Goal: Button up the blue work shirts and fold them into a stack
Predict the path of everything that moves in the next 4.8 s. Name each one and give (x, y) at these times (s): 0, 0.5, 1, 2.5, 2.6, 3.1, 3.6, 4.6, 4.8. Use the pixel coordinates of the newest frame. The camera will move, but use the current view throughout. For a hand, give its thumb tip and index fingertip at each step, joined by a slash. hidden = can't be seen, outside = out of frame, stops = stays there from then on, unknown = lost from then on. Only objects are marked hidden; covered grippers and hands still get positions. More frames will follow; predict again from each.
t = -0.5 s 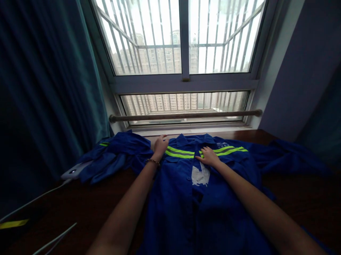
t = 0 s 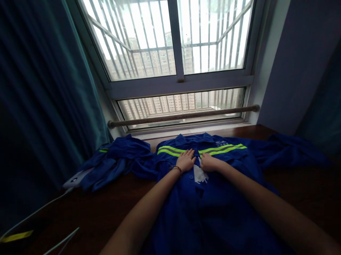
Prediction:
right hand: (200, 165)/(200, 159) (200, 156)/(200, 154) (203, 157)/(202, 158) (202, 148)/(198, 149) (200, 150)/(198, 151) (200, 153)/(199, 151) stops

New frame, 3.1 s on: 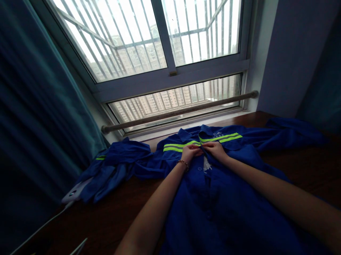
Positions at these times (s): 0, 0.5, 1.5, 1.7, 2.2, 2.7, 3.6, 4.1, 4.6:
left hand: (202, 150)/(199, 148) (202, 148)/(201, 148) (202, 147)/(196, 147) (202, 148)/(195, 147) (203, 152)/(198, 147) (200, 148)/(194, 145) (192, 145)/(188, 143) (189, 144)/(184, 140) (192, 146)/(187, 139)
right hand: (203, 147)/(201, 146) (203, 147)/(200, 147) (202, 150)/(202, 148) (202, 148)/(202, 148) (203, 147)/(204, 150) (200, 156)/(201, 151) (202, 160)/(203, 161) (203, 154)/(204, 156) (204, 153)/(200, 150)

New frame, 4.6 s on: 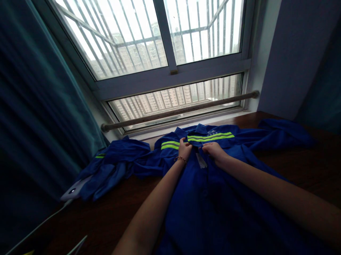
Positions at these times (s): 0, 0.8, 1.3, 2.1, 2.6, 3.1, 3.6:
left hand: (192, 145)/(186, 138) (200, 162)/(199, 161) (197, 165)/(195, 161) (196, 150)/(196, 151) unknown
right hand: (204, 152)/(200, 150) (201, 143)/(200, 145) (198, 148)/(198, 151) (197, 145)/(196, 150) (200, 147)/(196, 146) (199, 148)/(196, 147) (197, 151)/(197, 149)

